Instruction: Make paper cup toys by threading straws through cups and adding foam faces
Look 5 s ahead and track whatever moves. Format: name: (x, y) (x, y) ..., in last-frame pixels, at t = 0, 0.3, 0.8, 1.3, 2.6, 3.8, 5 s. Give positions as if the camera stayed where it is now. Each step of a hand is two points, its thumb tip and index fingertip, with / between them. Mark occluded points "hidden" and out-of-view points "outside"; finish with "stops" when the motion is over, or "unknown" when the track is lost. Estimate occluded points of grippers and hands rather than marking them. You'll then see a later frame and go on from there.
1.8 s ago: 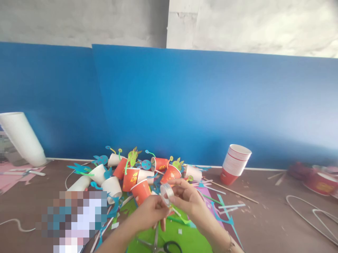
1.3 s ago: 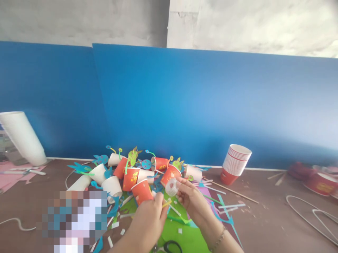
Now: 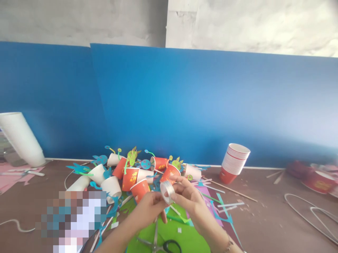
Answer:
clear tape roll: (167, 192) (169, 192) (168, 196) (169, 196) (167, 195) (165, 204) (166, 199)
bundle of colored straws: (160, 199) (156, 196) (153, 196) (152, 196) (159, 214) hidden (151, 200)
left hand: (175, 199)/(171, 208) (167, 189)/(164, 196) (164, 183)/(162, 192) (163, 184)/(160, 190) (171, 222)/(166, 211) unknown
right hand: (171, 193)/(169, 180) (169, 193)/(168, 184) (170, 200)/(165, 190) (172, 202)/(167, 187) (170, 192)/(164, 182) (167, 215)/(166, 203) (165, 205)/(169, 197)

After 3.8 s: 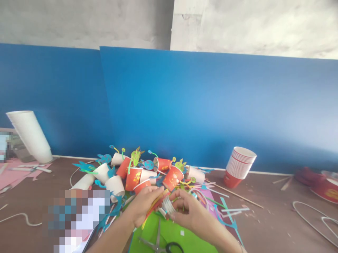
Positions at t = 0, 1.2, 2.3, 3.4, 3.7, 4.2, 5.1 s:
clear tape roll: (168, 206) (169, 200) (169, 197) (169, 206) (169, 207) (159, 198) (159, 217)
bundle of colored straws: hidden (155, 201) (159, 210) (151, 210) (151, 209) (149, 186) (154, 202)
black-handled scissors: (163, 247) (163, 247) (163, 247) (163, 247) (163, 247) (163, 247) (179, 242)
right hand: (170, 216)/(170, 204) (169, 206)/(173, 198) (178, 210)/(169, 187) (169, 212)/(166, 200) (174, 217)/(169, 203) (175, 214)/(168, 207) outside/(181, 234)

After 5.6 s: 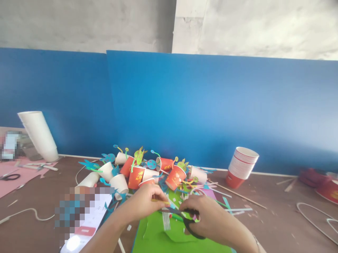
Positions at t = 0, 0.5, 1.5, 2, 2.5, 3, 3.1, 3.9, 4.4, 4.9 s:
clear tape roll: (166, 221) (163, 222) (164, 218) (165, 220) (163, 216) (169, 220) (168, 225) (157, 226) stops
bundle of colored straws: (158, 202) (158, 203) (158, 200) (160, 205) (160, 203) (161, 203) (161, 201) (157, 199) (160, 193) (160, 193)
black-handled scissors: (183, 217) (182, 217) (183, 217) (183, 219) (183, 217) (183, 219) (182, 221) (184, 202) stops
left hand: (170, 206)/(171, 207) (170, 209)/(171, 210) (172, 204)/(170, 205) (172, 210)/(174, 212) (173, 209)/(173, 211) (174, 210)/(172, 211) (175, 204)/(172, 207) (172, 187)/(168, 187) (171, 190)/(167, 198) (169, 185)/(169, 194)
right hand: (191, 227)/(181, 217) (196, 227)/(182, 222) (194, 231)/(182, 218) (193, 230)/(182, 221) (193, 229)/(183, 222) (191, 233)/(181, 225) (191, 233)/(184, 229) (182, 210)/(178, 199) (180, 213)/(177, 199) (180, 210)/(176, 199)

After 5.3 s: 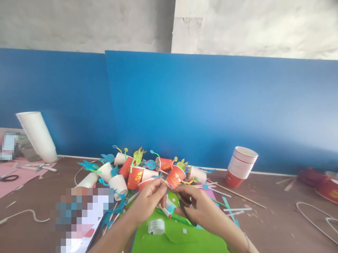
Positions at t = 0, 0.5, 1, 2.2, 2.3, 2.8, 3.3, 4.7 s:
bundle of colored straws: (159, 193) (159, 191) (161, 197) (163, 197) (163, 197) (165, 200) (169, 202) (180, 206)
black-handled scissors: (181, 199) hidden hidden (182, 199) (181, 205) (182, 219) (183, 225) (183, 225)
left hand: (168, 184)/(167, 194) (170, 184)/(165, 196) (171, 187)/(171, 198) (168, 183)/(165, 180) (167, 183)/(164, 181) (171, 187)/(167, 187) (172, 191)/(167, 191) (180, 201)/(177, 206)
right hand: (179, 210)/(174, 197) (177, 210)/(171, 203) (174, 212)/(167, 202) (177, 203)/(179, 195) (181, 211)/(182, 202) (190, 223)/(180, 207) unknown

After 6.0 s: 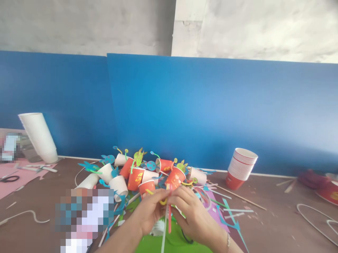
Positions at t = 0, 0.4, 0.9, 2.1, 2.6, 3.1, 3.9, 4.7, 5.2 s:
bundle of colored straws: (168, 205) (171, 204) (169, 201) (176, 197) (173, 200) (186, 185) (198, 193) (192, 196) (191, 196)
red paper cup: (147, 189) (147, 189) (147, 189) (147, 189) (147, 189) (150, 196) (176, 202) stops
left hand: (171, 190)/(171, 194) (172, 188)/(171, 192) (170, 185)/(168, 194) (169, 191)/(171, 190) (168, 187)/(169, 198) (152, 188)/(142, 178) (169, 217)/(174, 187) (170, 221)/(176, 189) (170, 221)/(177, 190)
right hand: (173, 206)/(166, 206) (175, 206)/(169, 201) (173, 198)/(170, 200) (177, 188)/(180, 196) (170, 196)/(175, 201) (187, 179)/(185, 183) (192, 192)/(188, 194) (186, 197)/(184, 200) (186, 198)/(184, 203)

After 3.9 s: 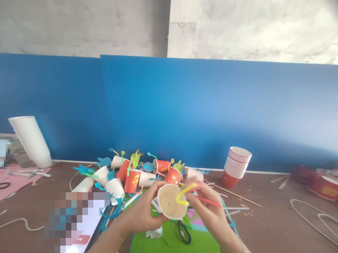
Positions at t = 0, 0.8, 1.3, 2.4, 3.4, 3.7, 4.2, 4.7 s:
bundle of colored straws: (193, 193) (187, 196) (186, 196) (183, 195) (185, 190) (184, 191) (181, 192) (183, 194)
left hand: (165, 218)/(170, 187) (166, 222)/(172, 190) (166, 222)/(173, 191) (165, 219)/(172, 190) (165, 218)/(170, 188) (165, 218)/(171, 187) (172, 216)/(172, 188) (173, 218)/(171, 189)
right hand: (187, 192)/(183, 194) (182, 197)/(179, 200) (181, 198)/(180, 203) (181, 196)/(179, 199) (185, 192)/(185, 196) (184, 194)/(184, 197) (180, 193)/(179, 195) (180, 196)/(179, 199)

